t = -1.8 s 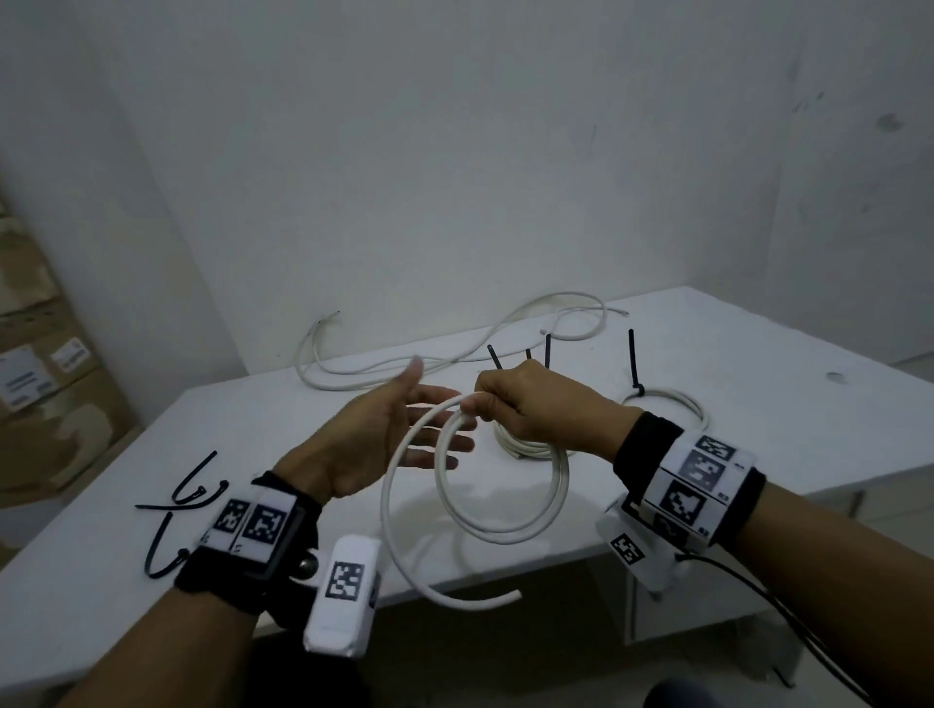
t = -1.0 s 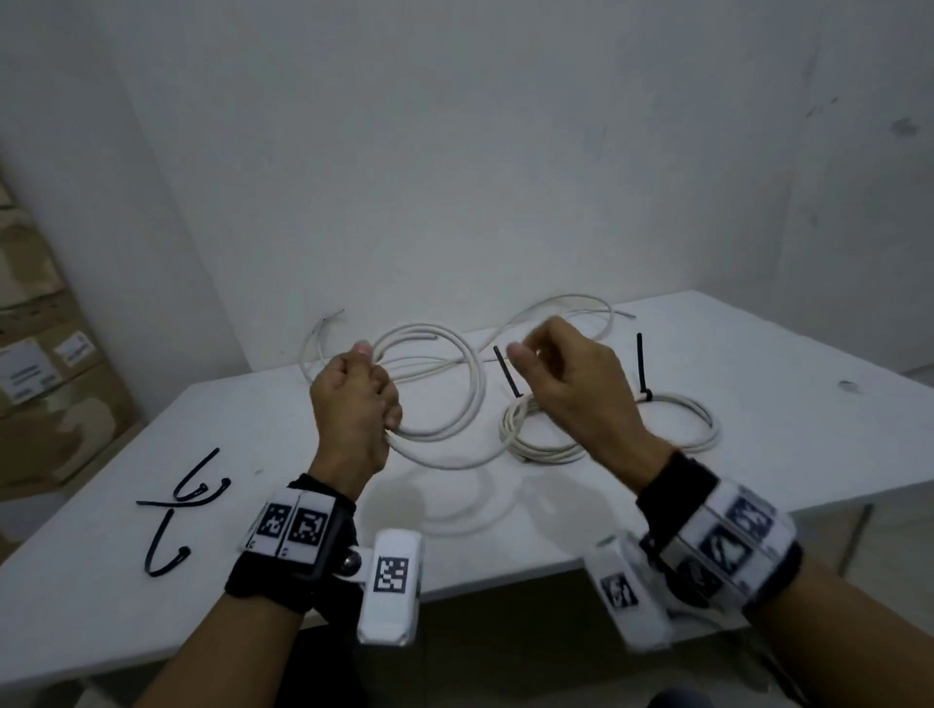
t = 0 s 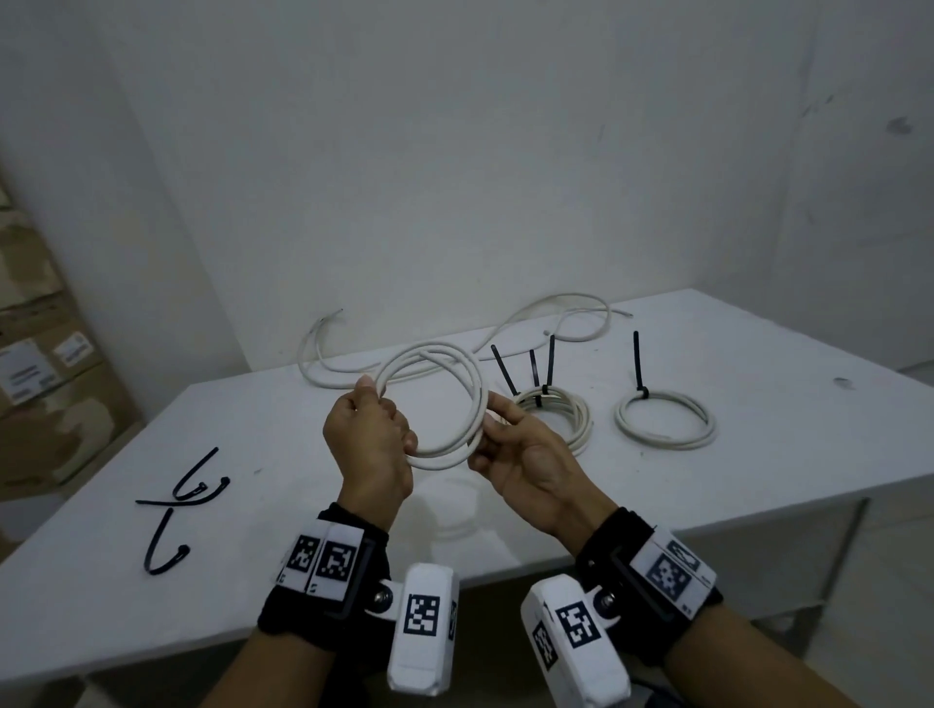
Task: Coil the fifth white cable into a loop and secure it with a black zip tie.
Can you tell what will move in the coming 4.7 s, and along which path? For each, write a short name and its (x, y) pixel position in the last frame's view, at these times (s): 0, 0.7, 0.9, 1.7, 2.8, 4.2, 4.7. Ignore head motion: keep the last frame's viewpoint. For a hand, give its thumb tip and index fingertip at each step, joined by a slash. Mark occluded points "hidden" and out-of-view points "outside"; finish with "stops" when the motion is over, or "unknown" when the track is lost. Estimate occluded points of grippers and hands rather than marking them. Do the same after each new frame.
white cable: (430, 404) (438, 434) (439, 442) (447, 453) (173, 495) (315, 478) (431, 441)
black zip tie: (158, 555) (158, 555) (158, 555) (158, 555) (158, 555) (322, 508) (426, 366)
left hand: (366, 378)/(380, 396) (386, 377)/(387, 406) (385, 382)/(377, 417) (402, 398)/(416, 414) (138, 432)/(172, 456) (301, 417)/(303, 430) (429, 370)/(439, 382)
right hand: (476, 421)/(467, 395) (467, 403)/(477, 385) (474, 395)/(473, 396) (449, 396)/(465, 415) (305, 474)/(306, 483) (368, 524)/(358, 533) (459, 424)/(447, 410)

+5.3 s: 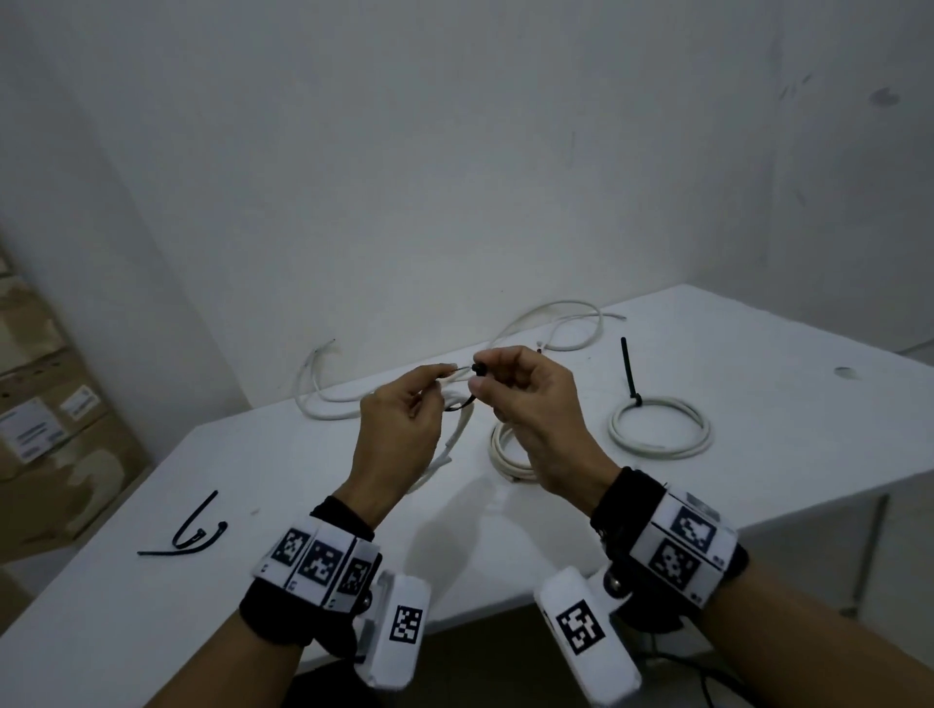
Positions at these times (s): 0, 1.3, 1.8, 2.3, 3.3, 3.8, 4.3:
white cable: (441, 435) (458, 475) (476, 469) (506, 491) (496, 467) (557, 452) (665, 407)
black zip tie: (464, 391) (475, 408) (477, 388) (490, 373) (447, 370) (518, 370) (623, 356)
left hand: (430, 383)/(458, 368) (460, 392)/(482, 378) (479, 376)/(481, 390) (489, 399)/(510, 417) (451, 387)/(464, 403) (543, 466)/(529, 424) (667, 417)/(636, 417)
right hand: (474, 383)/(475, 361) (470, 381)/(474, 387) (464, 352)/(471, 359) (477, 322)/(490, 333) (519, 440)/(503, 419) (587, 419)/(590, 413) (695, 397)/(697, 399)

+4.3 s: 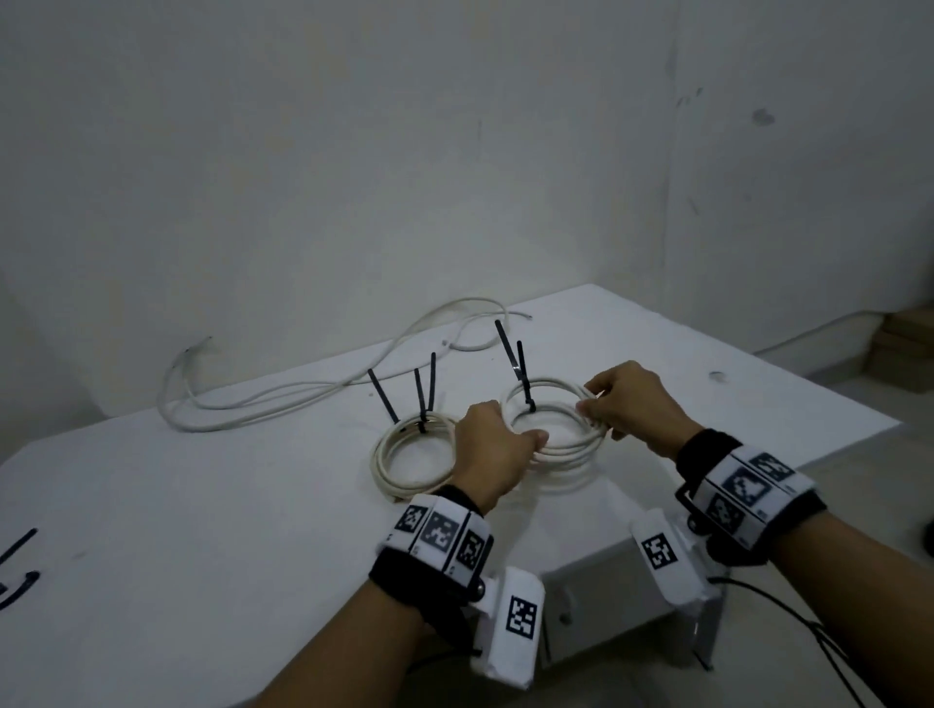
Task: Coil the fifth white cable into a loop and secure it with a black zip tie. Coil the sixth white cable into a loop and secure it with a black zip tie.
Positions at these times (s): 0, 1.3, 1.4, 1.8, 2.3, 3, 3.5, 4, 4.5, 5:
thick white cable: (365, 371) (365, 371) (365, 371) (342, 383) (325, 286) (204, 235) (263, 325) (335, 467) (310, 386) (291, 407)
left hand: (550, 430)/(522, 430) (348, 381)/(343, 386) (330, 385)/(325, 385) (301, 400)/(301, 396) (273, 281)/(281, 279) (21, 114)/(76, 152) (84, 145)/(128, 250) (259, 364)/(273, 418) (184, 273)/(196, 333) (149, 301)/(201, 344)
right hand: (580, 406)/(583, 409) (409, 350)/(415, 353) (385, 342)/(390, 348) (337, 355)/(340, 354) (351, 305)/(360, 296) (352, 74)/(374, 119) (334, 243)/(391, 271) (354, 356)/(411, 366) (402, 295)/(455, 339) (302, 367)/(322, 378)

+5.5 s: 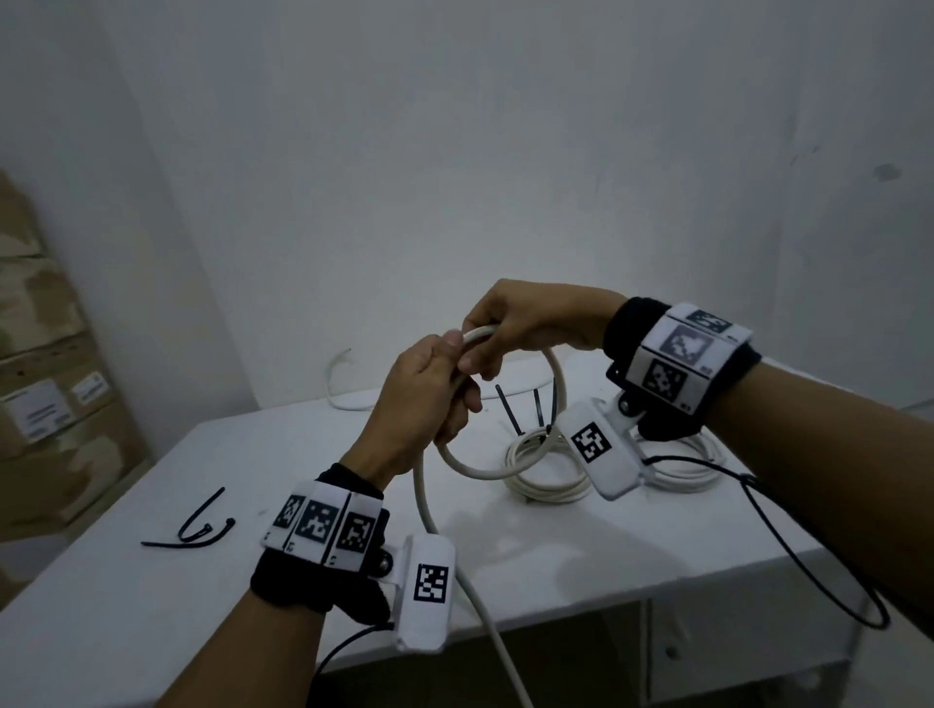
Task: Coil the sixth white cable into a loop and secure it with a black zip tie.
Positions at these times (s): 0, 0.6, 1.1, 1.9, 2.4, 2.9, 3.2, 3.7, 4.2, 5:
thick white cable: (489, 416) (473, 422) (449, 405) (443, 415) (442, 400) (507, 469) (572, 512) (527, 506) (540, 519) (545, 537)
left hand: (449, 325)/(475, 361) (423, 349)/(418, 378) (389, 335)/(407, 351) (394, 342)/(389, 364) (369, 322)/(364, 353) (431, 405)/(420, 433) (498, 434)/(485, 463) (488, 446)/(472, 472) (512, 446)/(496, 468) (524, 453)/(508, 481)
right hand: (458, 369)/(470, 368) (433, 351)/(454, 352) (435, 439)/(441, 449) (427, 457)/(437, 450) (538, 499)/(502, 477) (711, 453)/(704, 453) (646, 421)/(655, 438) (565, 404)/(541, 420) (550, 408)/(529, 434) (567, 422)/(558, 475)

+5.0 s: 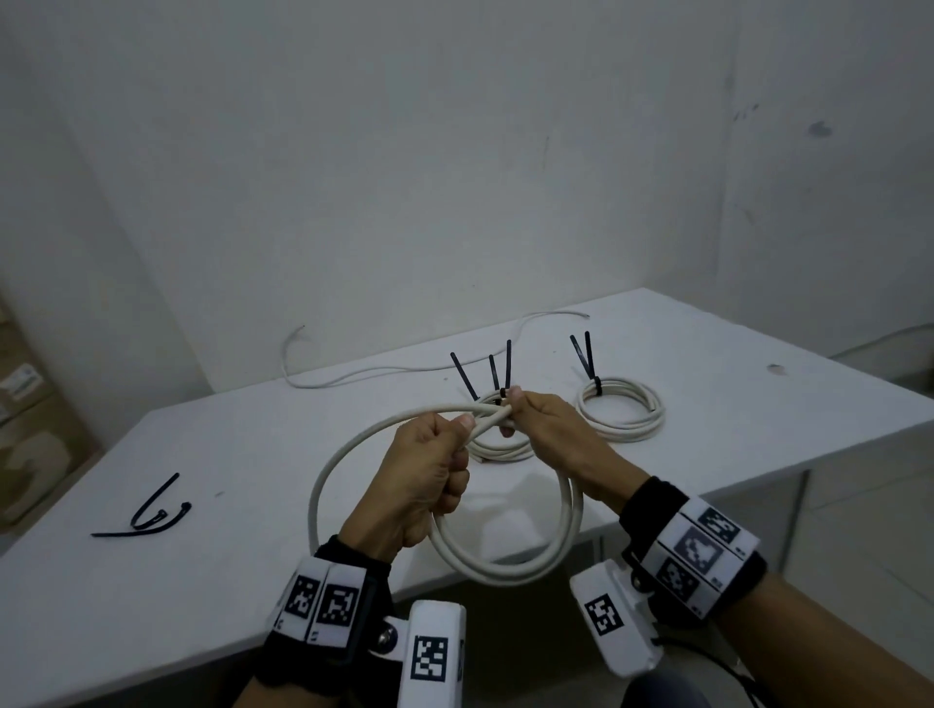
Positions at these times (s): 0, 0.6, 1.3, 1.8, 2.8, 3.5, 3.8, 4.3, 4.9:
thick white cable: (489, 491) (487, 488) (492, 480) (423, 407) (460, 452) (475, 483) (486, 497) (493, 513) (470, 516)
left hand: (467, 413)/(451, 440) (464, 405)/(446, 397) (475, 397)/(467, 403) (343, 353)/(358, 366) (395, 411)/(408, 425) (423, 436)/(438, 450) (436, 446)/(452, 462) (459, 452)/(470, 471) (448, 445)/(455, 465)
right hand: (508, 380)/(501, 432) (492, 402)/(493, 419) (474, 369)/(483, 390) (524, 356)/(535, 361) (504, 403)/(490, 404) (477, 417)/(483, 412) (469, 419)/(459, 421) (474, 440)/(461, 431) (478, 434)/(492, 439)

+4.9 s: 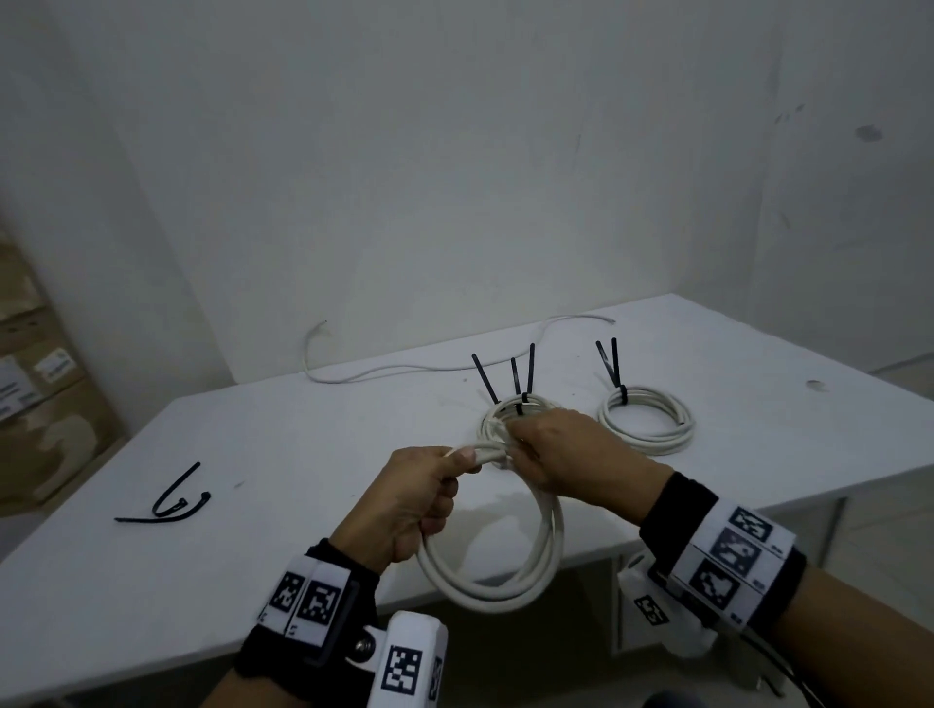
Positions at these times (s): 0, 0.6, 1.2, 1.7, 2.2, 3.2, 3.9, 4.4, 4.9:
thick white cable: (490, 526) (486, 543) (496, 534) (502, 533) (501, 544) (442, 499) (217, 488) (84, 528) (98, 525)
left hand: (470, 450)/(476, 471) (475, 458)/(472, 465) (474, 452)/(464, 453) (492, 445)/(460, 447) (493, 449)/(493, 467) (382, 422)/(405, 477) (199, 390)/(214, 441) (92, 435)/(101, 479) (112, 434)/(118, 474)
right hand: (501, 441)/(515, 447) (480, 448)/(472, 442) (514, 443)/(519, 437) (518, 439)/(533, 458) (491, 483)/(509, 470) (460, 482)/(482, 486) (374, 447)/(371, 458) (221, 488)/(211, 486) (228, 499)/(227, 503)

